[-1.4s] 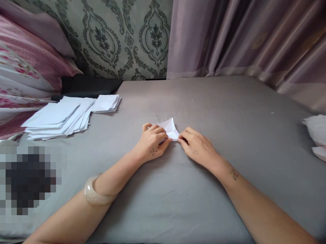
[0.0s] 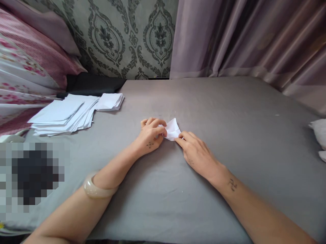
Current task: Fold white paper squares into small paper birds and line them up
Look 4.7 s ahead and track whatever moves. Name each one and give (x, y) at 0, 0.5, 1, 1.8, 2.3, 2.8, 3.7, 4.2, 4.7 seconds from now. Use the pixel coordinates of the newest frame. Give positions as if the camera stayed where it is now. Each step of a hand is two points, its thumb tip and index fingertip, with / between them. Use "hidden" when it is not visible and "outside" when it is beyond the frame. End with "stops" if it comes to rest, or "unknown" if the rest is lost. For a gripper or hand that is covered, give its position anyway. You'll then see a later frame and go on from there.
white folded paper bird: (172, 129) (174, 130) (175, 131) (172, 126) (175, 127) (176, 126) (176, 126) (179, 127) (179, 128)
left hand: (159, 134)/(166, 136) (172, 139)/(173, 141) (176, 147)/(180, 142) (167, 134)/(170, 136) (173, 135)/(171, 137) (173, 135)/(173, 123) (172, 137)/(175, 137) (173, 140)/(177, 140) (171, 141)/(182, 139)
right hand: (185, 144)/(175, 144) (184, 145)/(176, 148) (198, 140)/(189, 143) (186, 134)/(181, 136) (184, 136)/(183, 139) (184, 138)/(176, 139) (186, 144)/(175, 144) (194, 145)/(184, 147) (198, 138)/(193, 137)

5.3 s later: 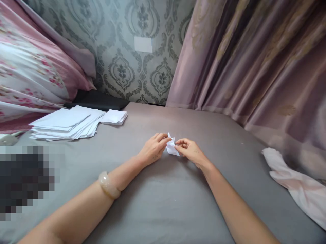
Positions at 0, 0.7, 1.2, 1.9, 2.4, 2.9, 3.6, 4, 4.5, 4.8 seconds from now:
white folded paper bird: (172, 146) (167, 139) (159, 137) (165, 136) (166, 136) (166, 137) (167, 142) (165, 141) (166, 140) (164, 142)
left hand: (166, 145)/(171, 142) (160, 134)/(160, 140) (153, 133)/(154, 138) (165, 137)/(164, 134) (164, 137)/(165, 136) (164, 137)/(164, 138) (168, 140)/(165, 140) (165, 137)/(163, 139) (167, 140)/(164, 135) (169, 145)/(165, 145)
right hand: (174, 146)/(176, 145) (174, 127)/(174, 129) (162, 141)/(166, 141) (170, 139)/(168, 135) (170, 138)/(169, 136) (171, 137)/(169, 137) (168, 139)/(166, 139) (168, 140)/(167, 137) (168, 139)/(170, 134) (167, 139)/(170, 132)

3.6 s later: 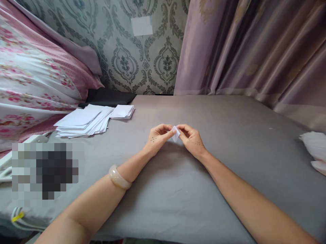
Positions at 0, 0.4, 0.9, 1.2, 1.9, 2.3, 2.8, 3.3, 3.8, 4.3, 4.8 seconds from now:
left hand: (176, 131)/(174, 132) (173, 128)/(171, 131) (175, 131)/(173, 125) (178, 136)/(174, 136) (179, 135)/(175, 135) (179, 135)/(176, 138) (175, 134)/(174, 135) (173, 134)/(175, 136) (171, 140)/(175, 138) (174, 134)/(174, 139) (174, 135)/(173, 137)
right hand: (176, 130)/(174, 130) (177, 131)/(175, 128) (176, 130)/(178, 125) (175, 130)/(179, 122) (176, 128)/(175, 128) (179, 126)/(174, 131) (176, 131)/(176, 133) (180, 134)/(175, 136) (179, 141)/(178, 139) (181, 137)/(180, 141) (181, 137)/(182, 141)

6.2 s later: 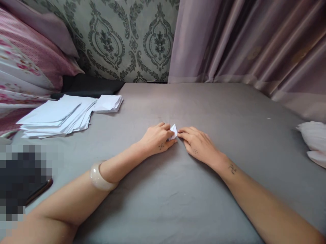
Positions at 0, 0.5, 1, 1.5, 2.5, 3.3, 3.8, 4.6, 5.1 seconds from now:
white folded paper bird: (174, 132) (173, 126) (176, 132) (175, 138) (175, 137) (177, 138) (175, 136) (177, 125) (174, 120)
left hand: (177, 140)/(171, 139) (169, 125)/(173, 129) (175, 129)/(174, 127) (170, 136)/(174, 137) (171, 135)/(170, 137) (170, 142)/(172, 142) (175, 135)/(172, 130) (176, 127)/(170, 119) (174, 124)/(171, 124)
right hand: (185, 138)/(176, 138) (180, 126)/(179, 128) (179, 129)/(182, 127) (180, 135)/(176, 136) (180, 134)/(180, 138) (182, 139)/(176, 139) (178, 135)/(181, 137) (180, 126)/(186, 119) (185, 127)/(186, 122)

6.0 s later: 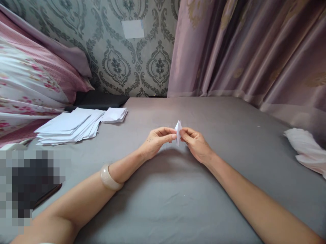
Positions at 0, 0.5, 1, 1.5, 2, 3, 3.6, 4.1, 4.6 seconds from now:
white folded paper bird: (178, 131) (178, 132) (175, 134) (174, 133) (174, 136) (174, 135) (176, 135) (174, 138) (175, 138)
left hand: (177, 137)/(177, 134) (175, 133)/(176, 133) (175, 136)/(174, 132) (175, 135)/(173, 133) (175, 135)/(173, 134) (176, 137)/(172, 139) (173, 131)/(174, 137) (175, 134)/(174, 139) (176, 138)/(173, 140)
right hand: (180, 131)/(176, 134) (181, 130)/(177, 133) (176, 135)/(175, 135) (176, 136)/(174, 135) (176, 136)/(176, 135) (177, 133)/(176, 136) (178, 133)/(177, 137) (175, 137)/(176, 140) (177, 134)/(175, 140)

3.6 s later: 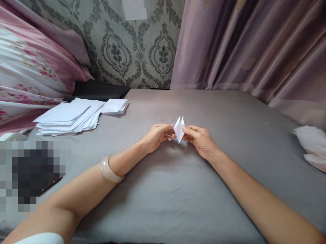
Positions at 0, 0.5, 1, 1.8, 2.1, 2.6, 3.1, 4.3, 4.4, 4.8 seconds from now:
left hand: (177, 125)/(178, 131) (179, 128)/(177, 133) (180, 132)/(176, 134) (177, 126)/(175, 127) (178, 127)/(176, 127) (182, 132)/(181, 131) (183, 134)/(181, 135) (183, 131)/(179, 133) (183, 131)/(179, 133) (185, 133)/(181, 129)
right hand: (182, 127)/(180, 131) (179, 131)/(179, 134) (181, 128)/(178, 134) (174, 134)/(174, 139) (174, 136)/(174, 141) (179, 131)/(179, 130) (181, 131)/(180, 134) (181, 129)/(180, 131) (180, 129)/(181, 132) (182, 129)/(183, 134)

